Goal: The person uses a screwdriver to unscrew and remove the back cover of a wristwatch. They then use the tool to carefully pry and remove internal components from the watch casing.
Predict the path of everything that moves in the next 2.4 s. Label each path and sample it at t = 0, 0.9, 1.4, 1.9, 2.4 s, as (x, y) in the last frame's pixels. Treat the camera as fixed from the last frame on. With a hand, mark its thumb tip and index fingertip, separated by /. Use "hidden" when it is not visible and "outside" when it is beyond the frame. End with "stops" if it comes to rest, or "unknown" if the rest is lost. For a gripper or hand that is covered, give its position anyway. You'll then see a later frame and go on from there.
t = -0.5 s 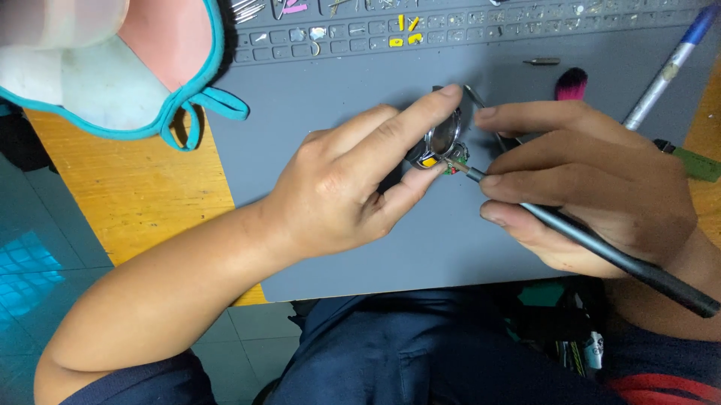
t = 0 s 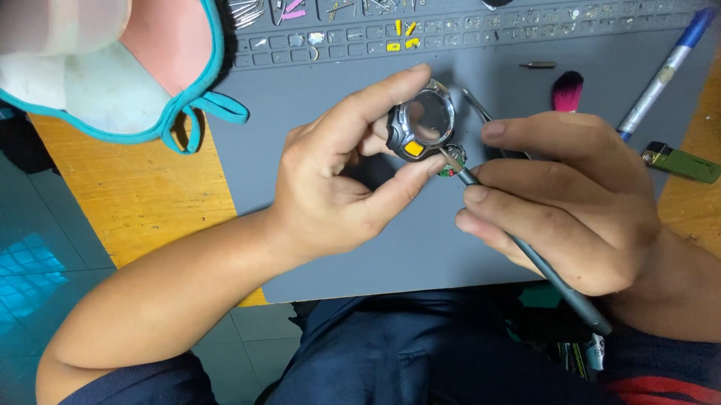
wristwatch case with yellow button: (424, 121) (421, 125) (430, 129) (444, 160) (425, 130)
dark gray precision screwdriver: (524, 244) (513, 250) (551, 248) (590, 242) (523, 264)
left hand: (441, 161)/(414, 76) (438, 171)/(407, 81) (446, 169)/(417, 80) (440, 182)/(461, 124) (440, 166)/(413, 85)
right hand: (462, 210)/(473, 192) (456, 219)/(468, 198) (484, 227)/(489, 197) (482, 226)/(485, 211) (463, 222)/(469, 204)

